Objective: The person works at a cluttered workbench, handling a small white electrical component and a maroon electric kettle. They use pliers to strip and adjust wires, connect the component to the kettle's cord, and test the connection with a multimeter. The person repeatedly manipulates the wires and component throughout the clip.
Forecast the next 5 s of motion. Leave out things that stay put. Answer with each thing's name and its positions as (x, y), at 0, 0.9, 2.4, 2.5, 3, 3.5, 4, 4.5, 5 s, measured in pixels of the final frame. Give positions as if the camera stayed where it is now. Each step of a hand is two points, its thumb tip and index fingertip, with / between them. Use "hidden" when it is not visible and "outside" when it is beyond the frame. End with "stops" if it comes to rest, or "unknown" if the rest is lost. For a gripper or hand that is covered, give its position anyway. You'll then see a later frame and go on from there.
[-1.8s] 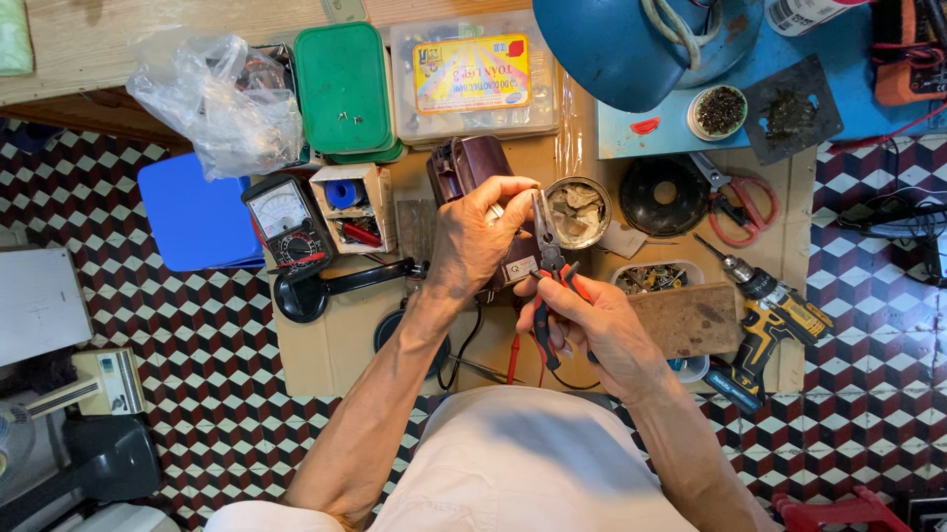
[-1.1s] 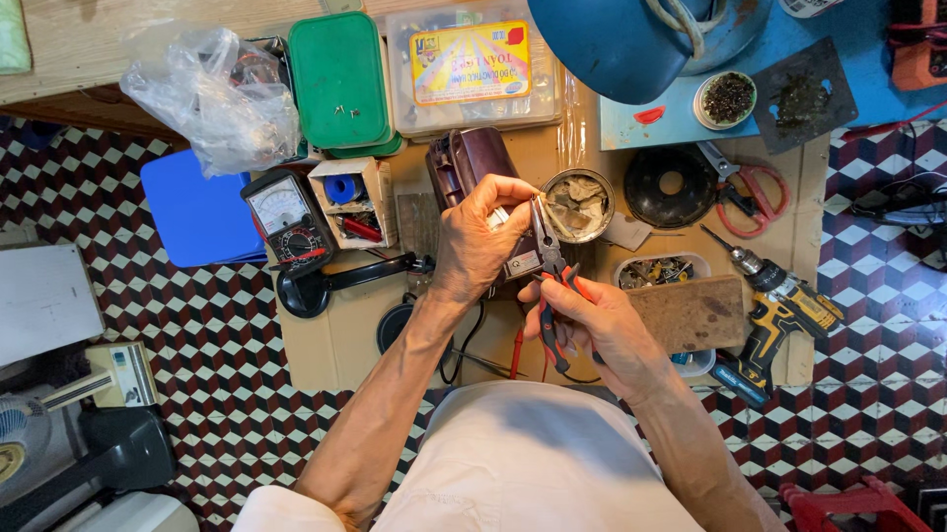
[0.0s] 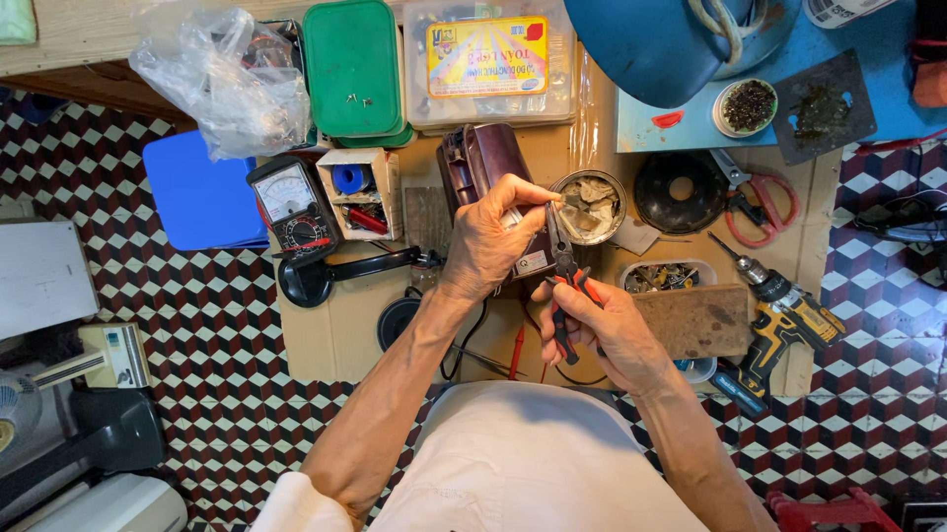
left hand: (547, 210)/(548, 195) (553, 194)/(556, 180) stops

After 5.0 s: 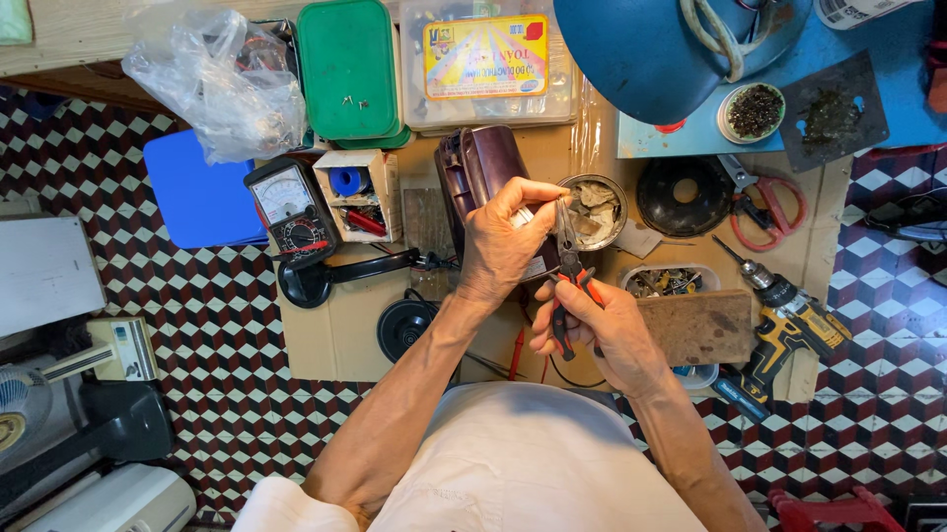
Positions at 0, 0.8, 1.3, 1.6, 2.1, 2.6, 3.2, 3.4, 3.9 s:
red and black needle-nose pliers: (571, 272) (584, 247) (590, 245) (592, 244) (600, 240) (612, 240) stops
small white electrical component with wires: (521, 217) (504, 205) (506, 206) (506, 208) (502, 208) (501, 224) (501, 231) stops
left hand: (560, 204)/(558, 193) (539, 194)/(541, 176) (542, 194)/(543, 175) (541, 194)/(543, 176) (542, 197)/(547, 182) (540, 216)/(547, 195) (541, 223)/(548, 201) stops
right hand: (569, 284)/(545, 297) (569, 262)/(575, 261) (584, 260)/(589, 221) (589, 261)/(593, 217) (601, 258)/(600, 208) (629, 262)/(620, 206) (631, 260)/(621, 213) stops

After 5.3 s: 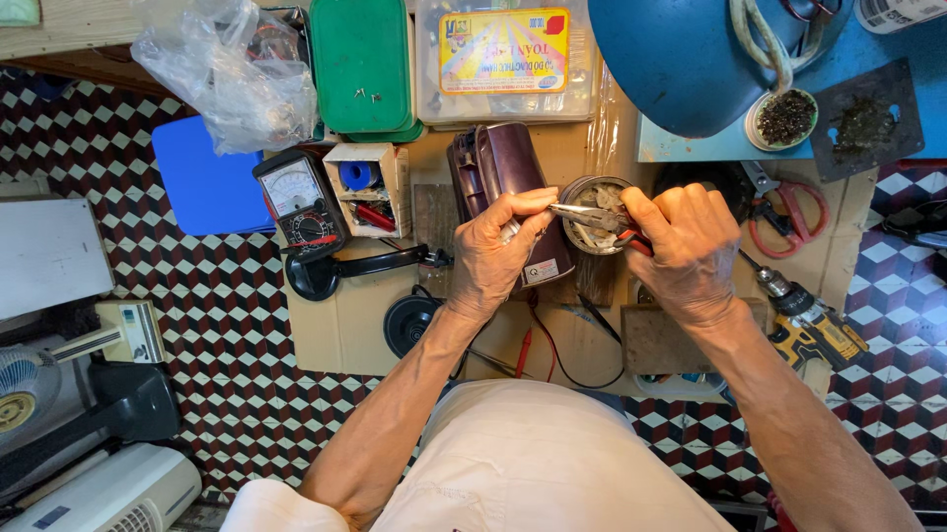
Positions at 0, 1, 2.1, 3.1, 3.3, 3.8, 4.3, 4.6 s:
red and black needle-nose pliers: (621, 228) (613, 238) (558, 292) (619, 312) (680, 312) (681, 321) (682, 331) (682, 337)
small white electrical component with wires: (509, 231) (511, 230) (504, 231) (482, 230) (473, 228) (463, 232) (478, 210) (496, 170)
left hand: (548, 217)/(547, 201) (548, 213)/(553, 202) (536, 215)/(536, 203) (518, 212)/(512, 204) (500, 203)/(497, 198) (503, 220)/(497, 211) (461, 191)/(476, 157) (475, 161)/(481, 129)
right hand: (637, 230)/(628, 194) (632, 258)/(621, 202) (557, 294)/(528, 310) (609, 333)/(614, 350) (667, 328)/(688, 334) (505, 229)/(503, 204) (562, 194)/(557, 188) (554, 197)/(552, 176)

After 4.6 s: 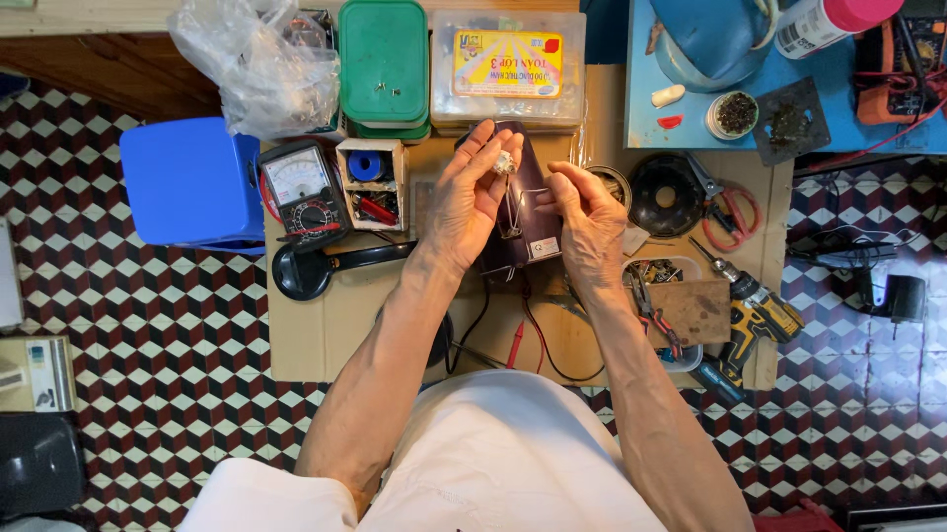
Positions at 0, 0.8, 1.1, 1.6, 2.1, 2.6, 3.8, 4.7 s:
small white electrical component with wires: (503, 163) (526, 160) (525, 161) (525, 165) (527, 171) (524, 177) (506, 141) (510, 143)
left hand: (489, 151)/(490, 130) (514, 148)/(515, 131) (515, 150)/(519, 137) (515, 156)/(519, 143) (516, 158)/(521, 147) (514, 161)/(517, 150) (499, 128)/(497, 122) (509, 122)/(508, 113)
right hand: (556, 180)/(551, 167) (540, 183)/(543, 177) (542, 184)/(541, 179) (541, 186)/(540, 184) (540, 186)/(540, 186) (541, 181)/(542, 178) (572, 173)/(570, 169) (547, 175)/(543, 171)

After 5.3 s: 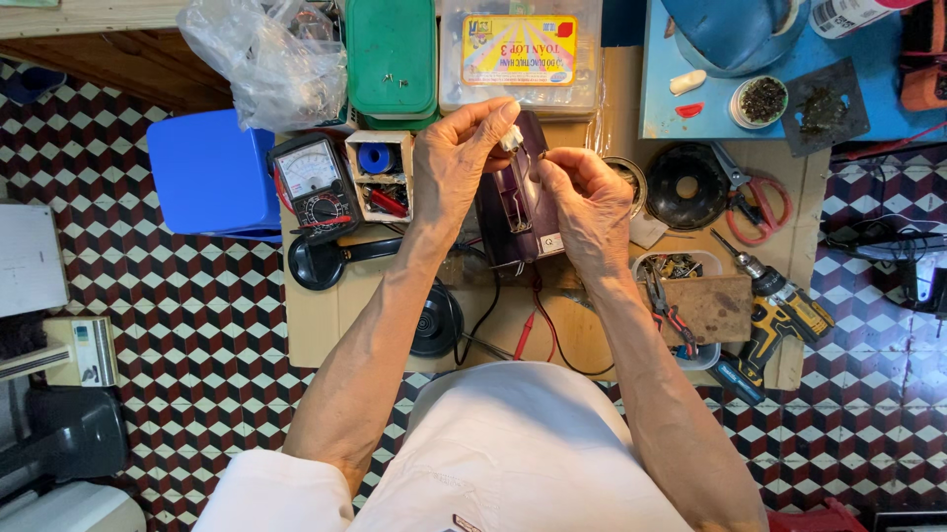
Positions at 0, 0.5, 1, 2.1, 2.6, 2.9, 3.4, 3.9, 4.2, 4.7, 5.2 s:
small white electrical component with wires: (511, 137) (522, 142) (528, 146) (536, 151) (549, 142) (551, 145) (529, 152) (509, 143) (496, 135) (502, 144) (561, 148)
left hand: (508, 112)/(512, 105) (512, 118)/(516, 118) (523, 123)/(523, 115) (533, 124)/(527, 126) (545, 153)/(548, 121) (554, 147)/(557, 119) (528, 161)/(523, 131) (493, 155)/(485, 125) (473, 144)/(463, 123) (488, 154)/(473, 128) (529, 149)/(535, 131)
right hand: (544, 168)/(543, 161) (540, 172)/(543, 166) (535, 175)/(544, 169) (545, 177)/(550, 175) (562, 176)/(560, 177) (565, 182)/(557, 185) (545, 182)/(543, 176) (544, 181)/(542, 174) (549, 170)/(549, 165) (542, 180)/(547, 175) (571, 196)/(579, 173)

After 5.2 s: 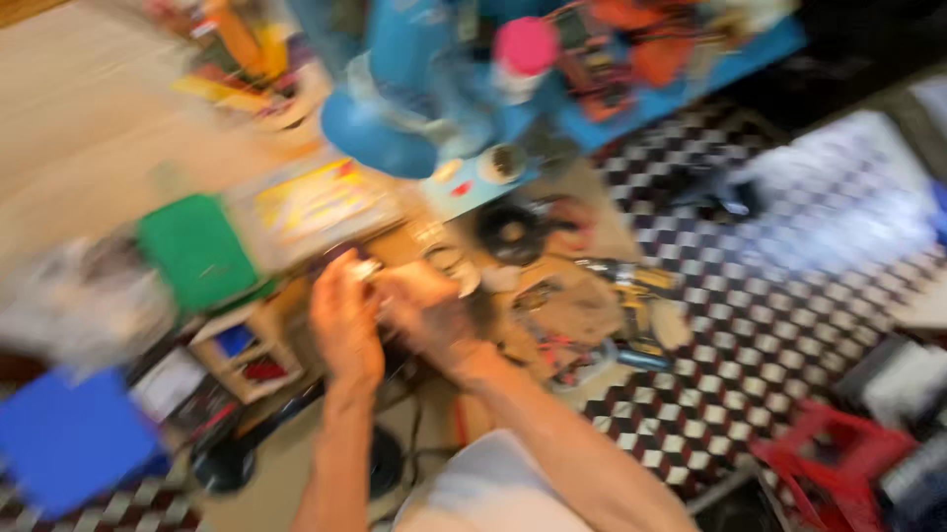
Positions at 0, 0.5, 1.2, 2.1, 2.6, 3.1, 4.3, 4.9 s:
small white electrical component with wires: (365, 269) (353, 270) (355, 276) (359, 280) (356, 275) (350, 273) (300, 250) (253, 254)
left hand: (346, 278)/(348, 260) (348, 272)/(343, 252) (352, 276)/(349, 258) (362, 279)/(358, 263) (355, 276)/(350, 257) (346, 275)/(342, 257) (286, 254)/(279, 229) (268, 253)/(262, 253)
right hand: (385, 305)/(382, 285) (375, 283)/(377, 275) (374, 288)/(376, 279) (376, 291)/(379, 286) (373, 293)/(375, 282) (370, 291)/(371, 284) (481, 361)/(487, 339) (472, 383)/(473, 364)

